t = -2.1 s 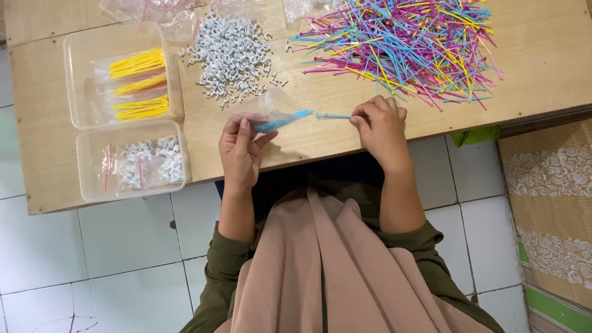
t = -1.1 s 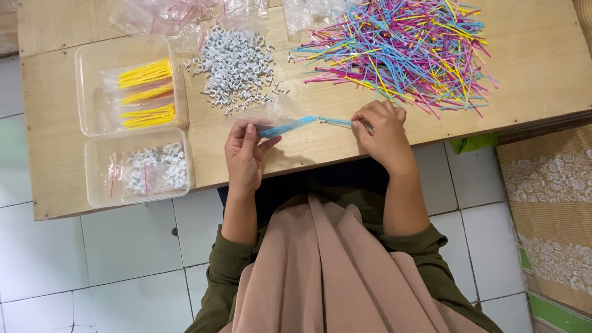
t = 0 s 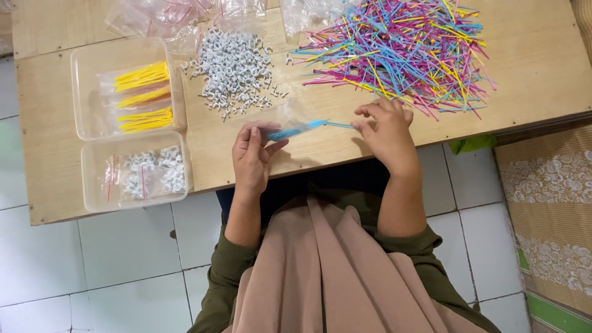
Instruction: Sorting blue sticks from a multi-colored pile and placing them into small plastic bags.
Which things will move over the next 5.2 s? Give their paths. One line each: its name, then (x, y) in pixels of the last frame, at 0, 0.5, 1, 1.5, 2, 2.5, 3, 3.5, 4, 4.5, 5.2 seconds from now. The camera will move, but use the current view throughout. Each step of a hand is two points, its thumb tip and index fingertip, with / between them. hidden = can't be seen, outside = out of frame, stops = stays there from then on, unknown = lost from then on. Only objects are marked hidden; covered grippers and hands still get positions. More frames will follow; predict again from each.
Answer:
small clear bag of blue sticks: (290, 126) (290, 122) (291, 121) (302, 124) (291, 123) (287, 122) (292, 120) (292, 107) (292, 108) (306, 122) (317, 134)
thin blue stick: (342, 127) (342, 127) (342, 127) (342, 127) (342, 127) (340, 127) (349, 107) (315, 121) (334, 105) hidden hidden
left hand: (253, 128)/(266, 126) (250, 125)/(262, 121) (250, 123)/(262, 121) (267, 125)/(279, 122) (255, 127)/(265, 124) (248, 126)/(256, 125) (256, 121)/(267, 117) (262, 111)/(270, 108) (258, 113)/(264, 109) (278, 122)/(285, 118) (308, 142)/(298, 129)
right hand: (352, 125)/(356, 116) (356, 125)/(359, 125) (359, 122)/(362, 121) (329, 111)/(335, 113) (351, 127)/(352, 116) (344, 128)/(348, 132) (371, 97)/(360, 103) (322, 129)/(330, 122) (346, 110)/(345, 109) (326, 109)/(323, 112) (316, 139)/(325, 132)

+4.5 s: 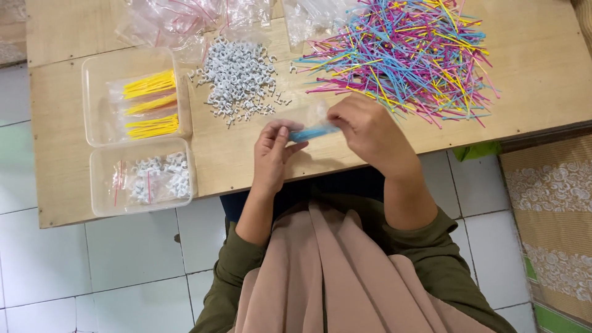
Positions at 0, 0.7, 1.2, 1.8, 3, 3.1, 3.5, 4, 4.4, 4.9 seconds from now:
small clear bag of blue sticks: (311, 128) (322, 138) (319, 135) (336, 137) (356, 131) (360, 131) (353, 130) (340, 108) (332, 112) (339, 106)
left hand: (284, 128)/(291, 124) (313, 147)/(303, 134) (314, 144)/(303, 130) (305, 137)/(318, 130) (338, 147)/(323, 133) (333, 144)/(311, 118) (349, 119)/(355, 104) (363, 99)/(361, 68) (306, 78)/(340, 52) (358, 96)/(354, 60)
right hand: (331, 115)/(328, 118) (320, 144)/(330, 138) (326, 137)/(335, 91) (353, 113)/(357, 110) (346, 131)/(328, 120) (354, 127)/(334, 124) (342, 136)/(337, 142) (336, 128)/(337, 90) (341, 127)/(346, 124) (344, 124)/(349, 117)

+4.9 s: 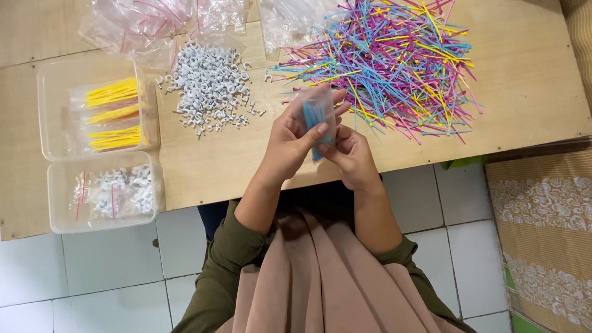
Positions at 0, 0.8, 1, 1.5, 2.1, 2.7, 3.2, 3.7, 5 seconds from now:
small clear bag of blue sticks: (316, 122) (294, 141) (241, 153) (74, 142) (65, 130) (106, 138) (120, 114) stops
left hand: (328, 124)/(325, 83) (283, 121)/(303, 111) (224, 135)/(244, 118) (46, 151)/(24, 142) (17, 135)/outside (66, 129)/(70, 123) (143, 157)/(138, 144) (319, 137)/(316, 114) (329, 64)/(329, 59)
right hand: (318, 146)/(324, 138) (297, 155)/(303, 159) (245, 164)/(249, 163) (108, 142)/(101, 137) (88, 118)/(76, 110) (111, 126)/(107, 123) (196, 123)/(194, 117) (340, 122)/(342, 120) (370, 71)/(374, 68)

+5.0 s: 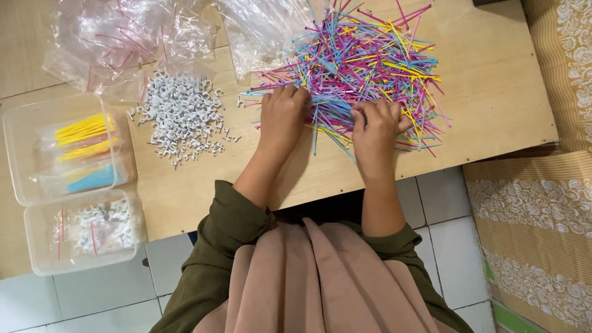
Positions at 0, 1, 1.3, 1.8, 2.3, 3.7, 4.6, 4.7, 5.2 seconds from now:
thin blue stick: (315, 139) (314, 144) (308, 146) (285, 189) (291, 189) stops
thin yellow stick: hidden (314, 137) (318, 143) (309, 178) (322, 173) hidden hidden hidden hidden
left hand: (308, 103)/(308, 99) (318, 162)/(303, 156) (298, 163)/(291, 161) (275, 195)/(271, 195) (302, 177)/(299, 169) (281, 197)/(282, 198) (270, 141)/(269, 131) (270, 127)/(268, 118) (266, 135)/(259, 125)
right hand: (349, 111)/(353, 109) (325, 148)/(326, 143) (323, 152)/(324, 147) (291, 187)/(294, 186) (327, 154)/(333, 148) (313, 188)/(314, 186) (298, 138)/(295, 133) (293, 129)/(288, 119) (292, 129)/(294, 112)

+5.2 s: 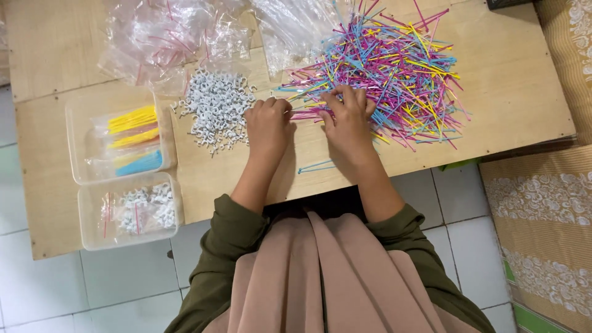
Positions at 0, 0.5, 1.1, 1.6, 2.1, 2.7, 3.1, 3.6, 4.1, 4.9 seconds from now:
thin blue stick: hidden (313, 173) (328, 167) (328, 167) (328, 167) (328, 167) (328, 167) hidden hidden hidden
thin blue stick: hidden hidden hidden hidden hidden (334, 138) (322, 167) hidden hidden hidden
left hand: (293, 122)/(288, 112) (300, 176)/(300, 172) (330, 133)/(331, 127) (344, 104)/(345, 94) (348, 102)/(348, 94) (316, 140)/(315, 138) (306, 171)/(309, 166) (308, 187)/(310, 168) (322, 162)/(327, 150) (353, 95)/(358, 88)
right hand: (319, 113)/(321, 96) (317, 164)/(319, 164) (368, 118)/(371, 114) (370, 102)/(374, 98) (404, 101)/(408, 100) (349, 141)/(351, 139) (336, 163)/(338, 162) (328, 179)/(331, 164) (355, 148)/(357, 145) (397, 104)/(396, 104)

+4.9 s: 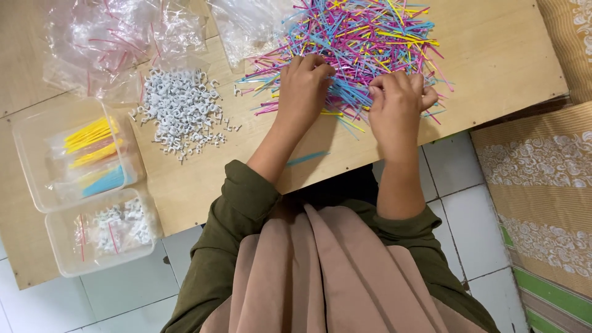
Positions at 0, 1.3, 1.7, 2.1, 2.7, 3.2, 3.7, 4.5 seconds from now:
small bunch of blue sticks: (306, 158) (306, 158) (306, 158) (306, 158) (306, 158) (299, 168) (297, 173) (304, 169)
thin blue stick: hidden hidden hidden hidden (297, 140) (290, 167) (297, 161) (309, 151)
left hand: (326, 82)/(331, 74) (303, 113)/(302, 106) (325, 116)/(330, 117) (328, 109)/(335, 102) (300, 142)/(299, 137) (285, 163)/(283, 161) (284, 176)/(284, 174) (305, 131)/(302, 120)
right hand: (374, 90)/(372, 90) (346, 91)/(351, 81) (344, 86)/(350, 82) (351, 75)/(356, 72) (297, 141)/(301, 136) (298, 159)/(298, 157) (302, 172)/(297, 170) (344, 106)/(353, 99)

